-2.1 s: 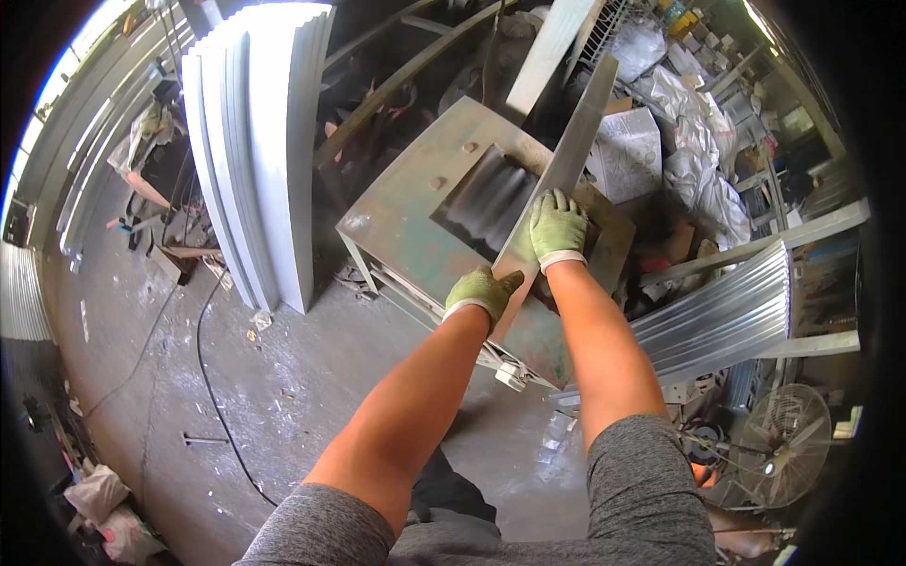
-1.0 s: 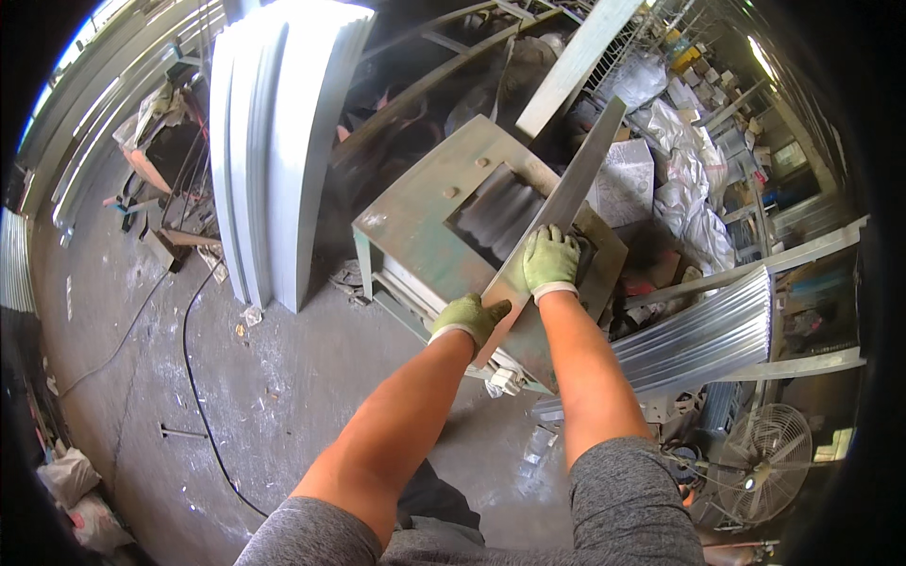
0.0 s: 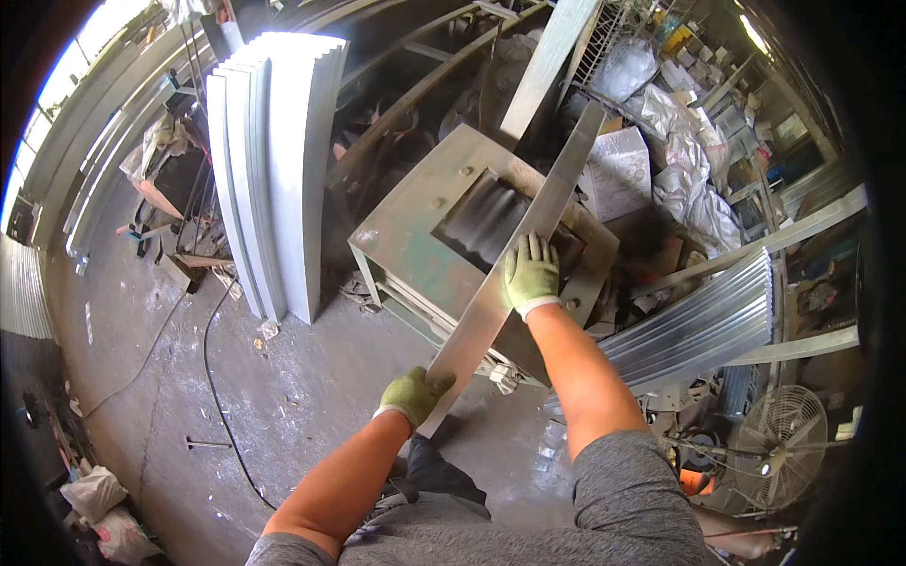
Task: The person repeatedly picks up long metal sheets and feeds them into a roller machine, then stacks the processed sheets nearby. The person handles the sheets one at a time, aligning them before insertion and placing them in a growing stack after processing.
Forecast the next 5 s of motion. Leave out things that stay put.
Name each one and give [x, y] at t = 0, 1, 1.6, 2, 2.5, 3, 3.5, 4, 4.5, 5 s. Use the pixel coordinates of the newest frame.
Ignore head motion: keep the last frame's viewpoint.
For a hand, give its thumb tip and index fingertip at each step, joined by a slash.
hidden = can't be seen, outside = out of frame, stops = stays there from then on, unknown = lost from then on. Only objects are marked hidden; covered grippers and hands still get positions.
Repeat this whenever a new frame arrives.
long flat silver metal strip: [517, 255] [410, 389] [513, 287] [539, 243] [556, 190] [541, 198] [515, 281] [450, 384] [419, 403] [464, 315]
left hand: [449, 376]/[424, 383] [304, 528]/[297, 521] [418, 415]/[414, 415] [452, 378]/[442, 356] [480, 303]/[469, 297] [435, 327]/[421, 333] [398, 441]/[391, 436] [330, 523]/[327, 514] [305, 548]/[300, 537] [358, 494]/[352, 478]
right hand: [511, 253]/[525, 236] [361, 482]/[359, 461] [436, 387]/[439, 388] [475, 315]/[479, 325] [493, 348]/[488, 354] [499, 339]/[495, 342] [515, 282]/[539, 281] [424, 403]/[440, 400] [366, 458]/[383, 452] [435, 320]/[472, 305]

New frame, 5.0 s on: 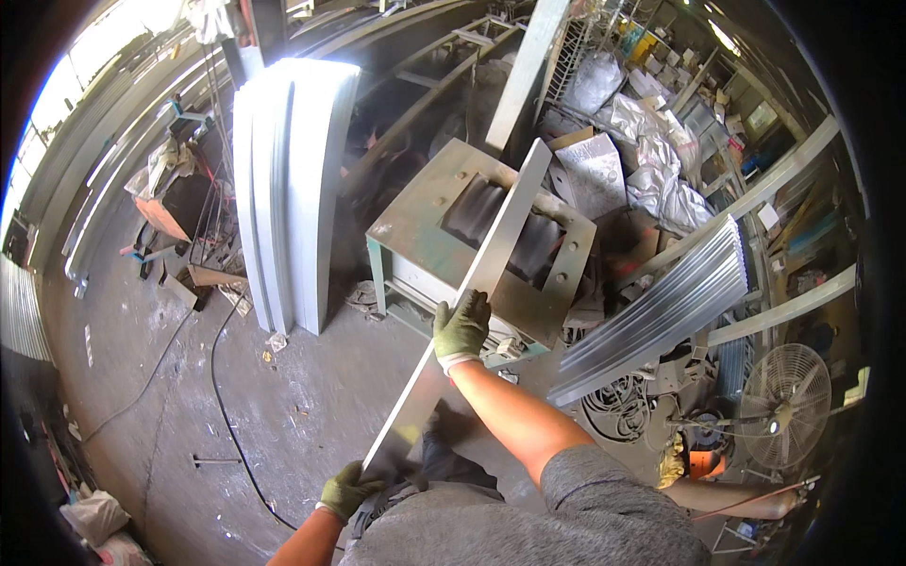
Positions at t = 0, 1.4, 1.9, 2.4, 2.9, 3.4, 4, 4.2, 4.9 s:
long flat silver metal strip: [469, 297] [476, 305] [449, 355] [435, 388] [420, 406] [465, 307] [531, 200] [535, 189] [527, 212]
left hand: [379, 481]/[372, 468] [391, 449]/[380, 453] [359, 489]/[354, 498] [340, 521]/[338, 527] [316, 545]/[315, 550] [375, 458]/[358, 459] [482, 294]/[457, 302] [497, 267]/[471, 275] [500, 299]/[480, 298]
right hand: [443, 304]/[475, 288] [460, 292]/[481, 271] [426, 351]/[447, 326] [395, 404]/[419, 377] [363, 454]/[387, 421] [437, 320]/[460, 289] [491, 287]/[495, 270] [505, 263]/[508, 248] [526, 220]/[533, 209]

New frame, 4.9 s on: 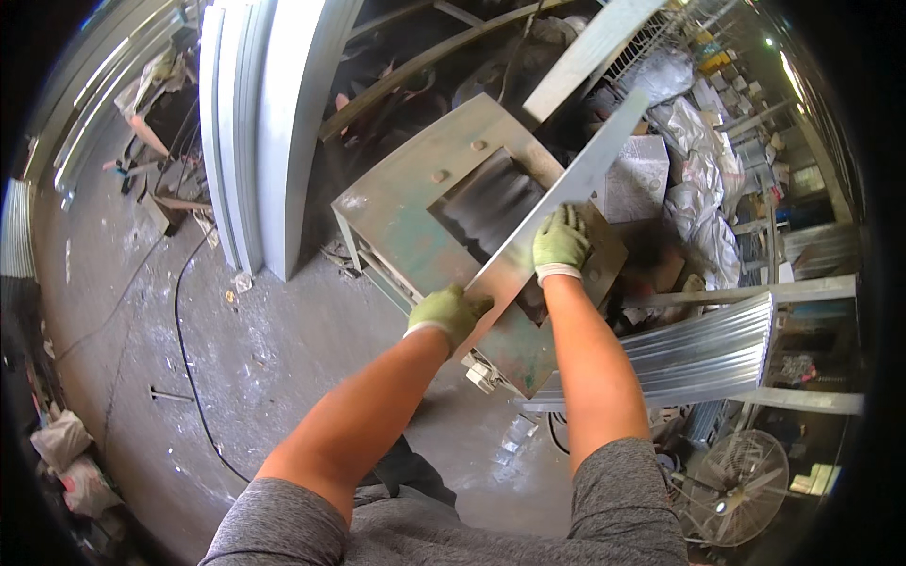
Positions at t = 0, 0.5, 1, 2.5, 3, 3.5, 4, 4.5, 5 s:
long flat silver metal strip: [552, 212] [552, 225] [512, 268] [428, 355] [366, 403] [363, 379] [496, 330] [341, 405] [390, 409]
left hand: [488, 314]/[465, 301] [506, 293]/[480, 296] [435, 366]/[415, 363] [322, 469]/[310, 464] [261, 507]/[253, 505] [224, 476]/[211, 473] [269, 453]/[264, 428] [165, 445]/[124, 436] [234, 481]/[233, 461]
right hand: [547, 218]/[560, 206] [566, 208]/[577, 195] [514, 268]/[531, 248] [407, 357]/[435, 333] [322, 446]/[338, 420] [348, 413]/[352, 376] [380, 395]/[383, 378] [406, 442]/[401, 416] [392, 423]/[382, 410]

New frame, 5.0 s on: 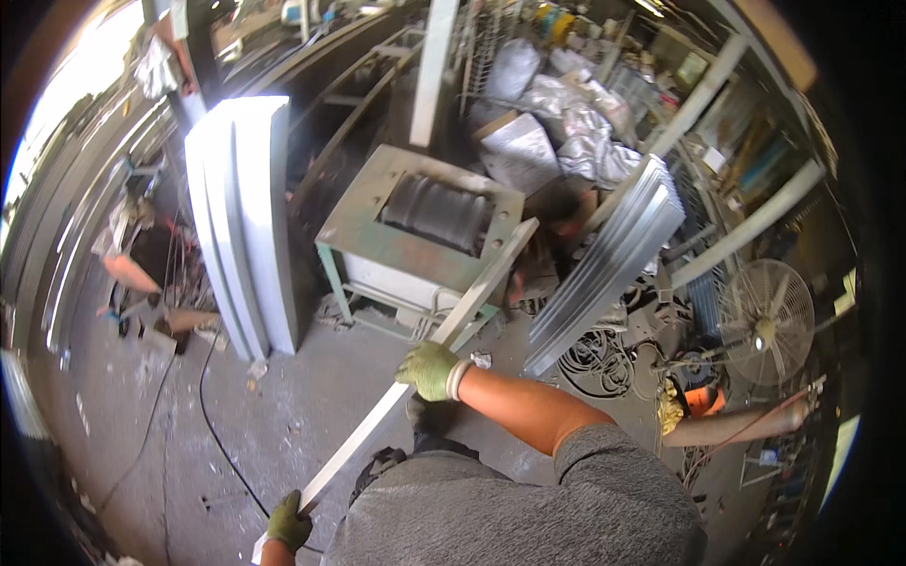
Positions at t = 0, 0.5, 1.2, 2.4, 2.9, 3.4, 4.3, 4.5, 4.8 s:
long flat silver metal strip: [411, 379] [419, 330] [427, 326] [412, 306] [423, 287] [417, 313] [398, 376] [400, 354] [414, 320]
left hand: [304, 514]/[298, 496] [364, 467]/[356, 458] [390, 453]/[378, 444] [381, 442]/[376, 439] [392, 353]/[385, 372] [378, 399]/[376, 416] [340, 504]/[344, 511] [343, 476]/[345, 482] [372, 410]/[370, 422]
right hand: [415, 383]/[403, 379] [430, 302]/[423, 298] [445, 286]/[435, 288] [403, 304]/[397, 290] [413, 243]/[420, 243] [403, 280]/[411, 280] [362, 400]/[370, 395] [370, 366]/[378, 362] [398, 284]/[407, 285]

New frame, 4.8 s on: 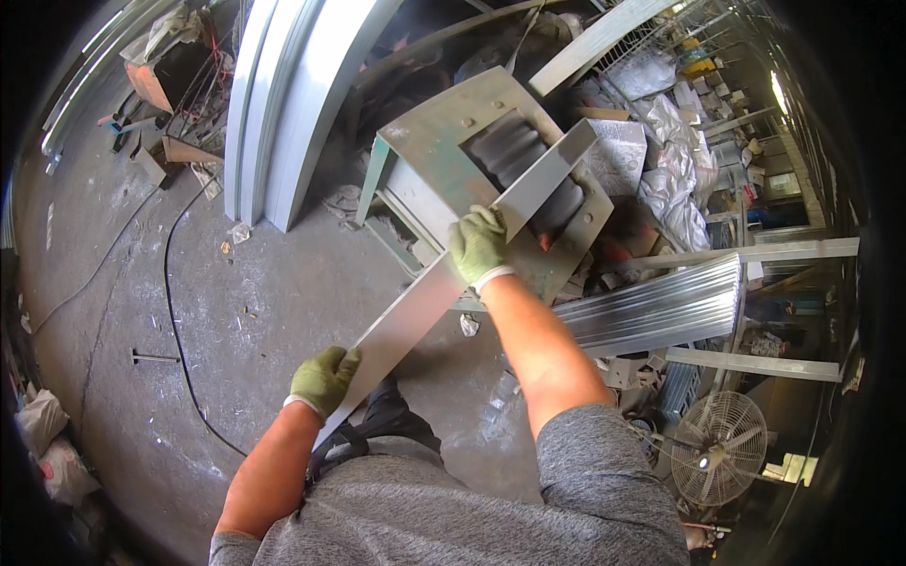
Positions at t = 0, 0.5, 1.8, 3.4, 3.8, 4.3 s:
long flat silver metal strip: [446, 279] [382, 325] [434, 261] [466, 246] [453, 257] [414, 289]
left hand: [353, 357]/[343, 363] [262, 438]/[262, 440] [309, 399]/[318, 377] [382, 339]/[367, 332] [367, 351]/[352, 344] [310, 381]/[304, 382]
right hand: [448, 229]/[455, 235] [325, 357]/[331, 346] [368, 280]/[389, 292] [443, 214]/[453, 228] [428, 230]/[439, 245] [371, 280]/[383, 293]

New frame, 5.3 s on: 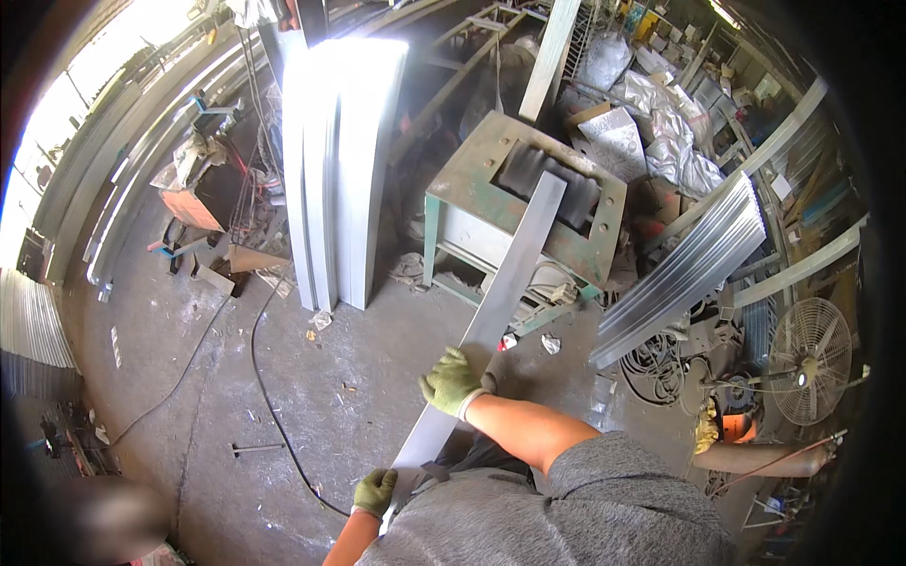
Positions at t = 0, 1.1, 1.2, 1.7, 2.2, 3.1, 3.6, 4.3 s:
long flat silver metal strip: [477, 350] [447, 278] [445, 283] [312, 164] [203, 206] [295, 197] [326, 191] [297, 184]
left hand: [394, 472]/[390, 475] [419, 398]/[369, 361] [445, 361]/[394, 315] [358, 302]/[310, 265] [302, 254]/[269, 230] [318, 244]/[296, 233] [333, 244]/[304, 235] [312, 254]/[313, 256]
right hand: [422, 380]/[434, 384] [440, 308]/[434, 306] [440, 314]/[435, 312] [499, 292]/[487, 293] [557, 326]/[555, 329] [524, 348]/[531, 354] [512, 339]/[518, 345] [487, 329]/[497, 335]

